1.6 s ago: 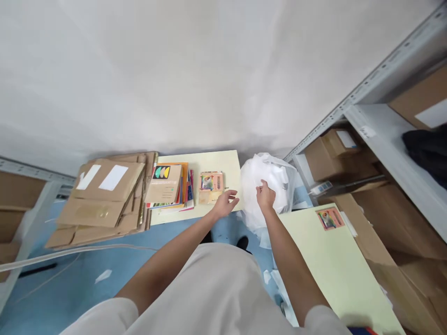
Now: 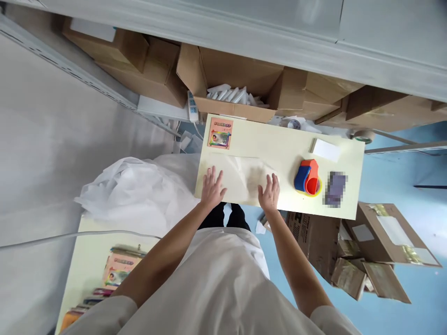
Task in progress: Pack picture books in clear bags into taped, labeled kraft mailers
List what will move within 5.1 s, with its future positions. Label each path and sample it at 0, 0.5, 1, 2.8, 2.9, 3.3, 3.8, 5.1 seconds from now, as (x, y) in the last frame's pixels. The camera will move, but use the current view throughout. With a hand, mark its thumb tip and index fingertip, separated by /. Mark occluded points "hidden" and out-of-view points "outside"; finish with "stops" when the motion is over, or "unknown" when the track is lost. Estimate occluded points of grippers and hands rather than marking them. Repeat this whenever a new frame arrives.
pink picture book: (221, 133) (221, 133) (227, 137) (270, 185) (274, 185) (278, 181) (269, 177) (251, 168)
translucent white wrapping bag: (240, 178) (243, 176) (243, 176) (243, 176) (245, 176) (273, 178) (271, 176) (252, 169)
left hand: (223, 187)/(219, 171) (222, 162)/(215, 150) unknown
right hand: (262, 185)/(269, 175) (237, 160)/(242, 152) (232, 143)/(232, 141) unknown

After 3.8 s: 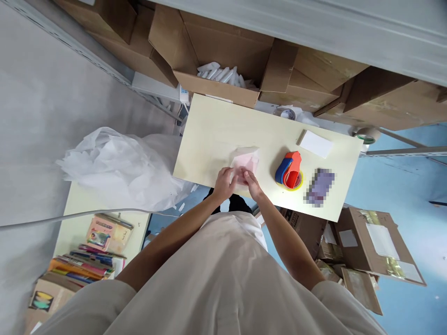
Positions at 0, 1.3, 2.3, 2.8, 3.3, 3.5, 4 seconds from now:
pink picture book: (245, 165) (226, 153) (206, 129) (199, 113) stops
translucent white wrapping bag: (244, 163) (225, 153) (205, 129) (199, 112) (198, 116) stops
right hand: (245, 171)/(240, 168) (217, 170)/(226, 163) (213, 154)/(218, 142) (205, 138)/(214, 126) (209, 167)/(213, 158) (209, 181)/(210, 175) (207, 185)/(206, 180)

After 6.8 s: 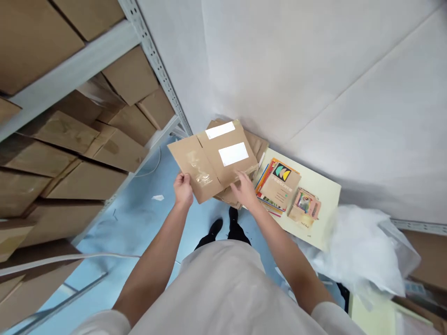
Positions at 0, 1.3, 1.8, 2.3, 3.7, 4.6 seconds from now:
kraft cardboard box with white labels: (213, 159) outside outside outside outside outside
right hand: (233, 184)/(232, 171) outside outside outside outside outside

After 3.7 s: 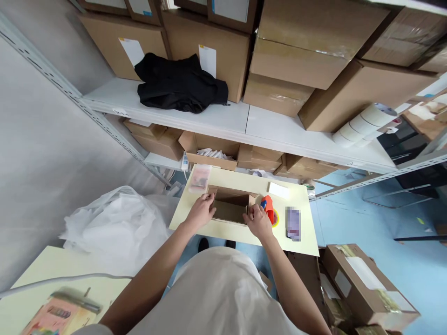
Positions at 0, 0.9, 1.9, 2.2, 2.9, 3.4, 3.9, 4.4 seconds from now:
blue and orange tape dispenser: (269, 209) (269, 209) (269, 209) (269, 209) (259, 205) (249, 201) (248, 205) (249, 205)
left hand: (214, 208)/(216, 197) (208, 206)/(204, 192) (217, 220)/(220, 199) (219, 219)/(225, 201) (221, 220)/(225, 203) (222, 221)/(226, 204) (224, 193)/(228, 197) (228, 196)/(228, 200)
right hand: (247, 214)/(250, 214) (249, 213)/(253, 190) (245, 225)/(249, 204) (245, 224)/(247, 204) unknown

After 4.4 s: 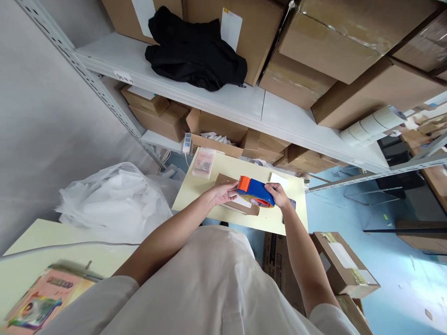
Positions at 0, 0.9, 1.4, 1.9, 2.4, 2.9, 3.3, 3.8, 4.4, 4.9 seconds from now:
kraft cardboard box with white labels: (237, 195) (237, 195) (235, 193) (237, 190) (239, 186) (241, 186) (239, 184) (240, 184) (235, 185) (236, 184)
blue and orange tape dispenser: (256, 192) (261, 196) (256, 194) (257, 187) (259, 175) (285, 181) (283, 182) (291, 186) (281, 188) (280, 199)
left hand: (240, 181)/(239, 185) (212, 175)/(211, 179) (215, 183)/(216, 180) unknown
right hand: (264, 185)/(268, 195) (266, 193)/(272, 202) (260, 193)/(267, 203) (260, 186)/(267, 196) (255, 176)/(263, 185) (279, 186)/(286, 192) (274, 188)/(279, 194) (278, 196)/(285, 201) (271, 198)/(274, 202) (256, 208)/(266, 194)

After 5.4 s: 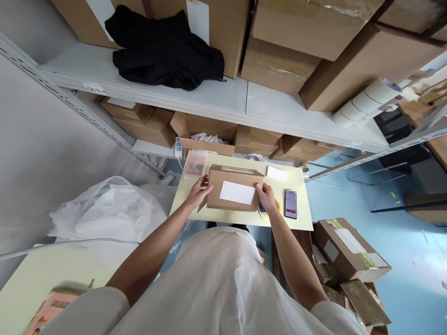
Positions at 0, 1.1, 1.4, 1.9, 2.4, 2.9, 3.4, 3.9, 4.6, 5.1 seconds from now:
pink picture book: (196, 165) (196, 165) (196, 165) (196, 165) (196, 165) (196, 165) (196, 165) (198, 164) (186, 163) (235, 182)
translucent white wrapping bag: (196, 165) (196, 165) (196, 165) (196, 165) (196, 165) (196, 165) (196, 165) (198, 164) (186, 163) (235, 182)
left hand: (211, 185)/(210, 178) (200, 190)/(202, 190) (204, 184)/(206, 181) (213, 203)/(210, 185) (214, 207)/(210, 181) (218, 205)/(212, 181) (198, 180)/(198, 176) (201, 175)/(190, 167) (170, 174)/(166, 166) (221, 178)/(226, 172)
right hand: (254, 187)/(253, 186) (263, 200)/(263, 195) (263, 196)/(265, 189) (253, 202)/(254, 195) (249, 206)/(253, 175) (250, 203)/(256, 179) (250, 201)/(261, 187) (250, 200)/(262, 184) (245, 203)/(260, 186) (243, 202)/(256, 185)

